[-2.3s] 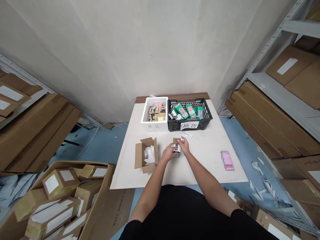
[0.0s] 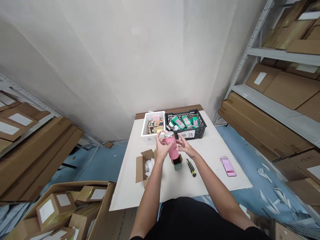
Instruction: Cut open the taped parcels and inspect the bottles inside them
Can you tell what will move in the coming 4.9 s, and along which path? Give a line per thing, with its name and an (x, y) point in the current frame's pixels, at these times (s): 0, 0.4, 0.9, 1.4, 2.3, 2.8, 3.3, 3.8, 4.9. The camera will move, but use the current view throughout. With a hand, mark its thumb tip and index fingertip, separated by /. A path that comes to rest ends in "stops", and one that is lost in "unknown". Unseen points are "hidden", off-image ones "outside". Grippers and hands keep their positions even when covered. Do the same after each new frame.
pink bottle: (172, 146) (172, 146) (174, 144) (176, 144) (177, 143) (174, 150) (175, 154) (177, 158) hidden
left hand: (174, 141)/(159, 130) (176, 140)/(160, 126) (175, 137)/(161, 124) (179, 140)/(164, 125) (178, 138)/(167, 126) (174, 144)/(176, 135) (176, 154)/(178, 146) (178, 160)/(179, 154) (176, 164)/(176, 157)
right hand: (175, 148)/(176, 133) (173, 152)/(179, 134) (172, 154)/(178, 135) (173, 155)/(182, 135) (177, 153)/(185, 135) (176, 159)/(179, 142) (181, 156)/(182, 160) (180, 157)/(182, 162) (181, 162)/(181, 157)

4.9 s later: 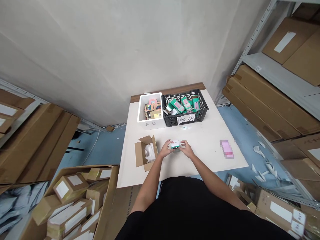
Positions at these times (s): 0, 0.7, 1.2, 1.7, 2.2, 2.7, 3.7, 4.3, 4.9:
open cardboard box with white padding: (147, 152) (147, 152) (147, 152) (147, 152) (147, 152) (149, 154) (290, 207) hidden hidden
small green product box: (174, 145) (175, 146) (178, 127) (180, 102) (185, 102) stops
left hand: (175, 150)/(174, 143) (174, 150)/(175, 144) (176, 128)/(176, 122) (172, 97)/(167, 86) (160, 125)/(154, 115) unknown
right hand: (179, 148)/(179, 143) (179, 149)/(177, 145) (179, 128)/(178, 123) (182, 97)/(185, 86) (166, 126)/(165, 117) (156, 164)/(153, 159) (265, 222)/(270, 218) outside outside

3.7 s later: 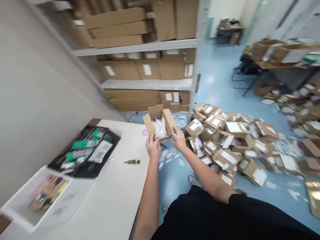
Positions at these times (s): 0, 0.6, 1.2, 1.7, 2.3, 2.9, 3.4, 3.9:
open cardboard box with white padding: (159, 125) (246, 112) hidden hidden hidden hidden hidden hidden
left hand: (160, 142)/(162, 139) (228, 116)/(235, 108) (197, 124)/(199, 118) (139, 179)/(134, 171) outside outside outside outside
right hand: (170, 139)/(168, 135) (241, 125)/(244, 117) (203, 122)/(201, 117) (148, 165)/(141, 161) outside outside outside outside

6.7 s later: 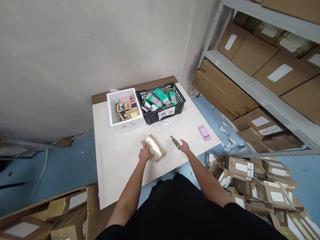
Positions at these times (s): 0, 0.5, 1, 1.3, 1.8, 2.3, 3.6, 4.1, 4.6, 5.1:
yellow and black utility knife: (175, 142) (172, 142) (151, 142) (151, 144) (155, 150) (163, 158) (170, 150) (174, 151) (156, 136) (157, 142)
taped cardboard parcel with white label: (154, 148) (154, 148) (153, 150) (152, 150) (153, 149) (155, 148) (154, 147) (154, 147) (149, 148) (144, 150)
left hand: (154, 154)/(147, 142) (158, 153)/(149, 144) (156, 155)/(149, 143) (155, 156)/(149, 143) (155, 156)/(149, 144) (153, 155)/(150, 144) (158, 152)/(156, 144) (156, 149)/(154, 142) (148, 158)/(145, 153) (149, 157)/(146, 149)
right hand: (179, 145)/(179, 140) (173, 146)/(172, 142) (152, 145)/(150, 140) (152, 147)/(151, 141) (153, 156)/(154, 147) (167, 165)/(163, 159) (167, 146)/(171, 152) (172, 148)/(174, 154) (152, 140)/(157, 137) (153, 149)/(158, 146)

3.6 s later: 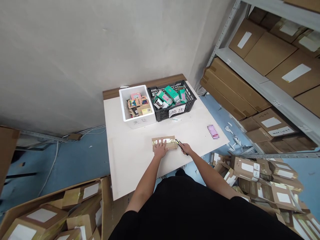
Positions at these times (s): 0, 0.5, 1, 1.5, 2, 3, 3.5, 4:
yellow and black utility knife: (181, 147) (185, 148) (167, 132) (168, 138) (173, 148) (169, 150) (171, 144) (162, 150)
taped cardboard parcel with white label: (165, 143) (165, 144) (160, 144) (155, 146) (155, 148) (155, 148) (160, 149) (151, 149)
left hand: (169, 148)/(166, 140) (167, 145)/(165, 138) (159, 153)/(155, 148) (159, 153)/(156, 145) (158, 154)/(156, 146) (154, 150)/(152, 143) (158, 154)/(155, 149) (150, 154)/(145, 149)
right hand: (178, 143)/(181, 149) (183, 145)/(185, 150) (163, 136)/(167, 134) (163, 145)/(168, 142) (169, 144)/(172, 146) (163, 150)/(168, 150) (170, 138)/(170, 142) (159, 144)/(159, 148)

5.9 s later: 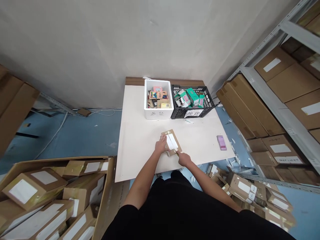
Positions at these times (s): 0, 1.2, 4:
yellow and black utility knife: (178, 153) (185, 148) hidden
left hand: (169, 150)/(167, 136) (170, 148)/(171, 140) (166, 149)/(167, 142)
right hand: (177, 159)/(175, 151) (184, 145)/(183, 145) unknown

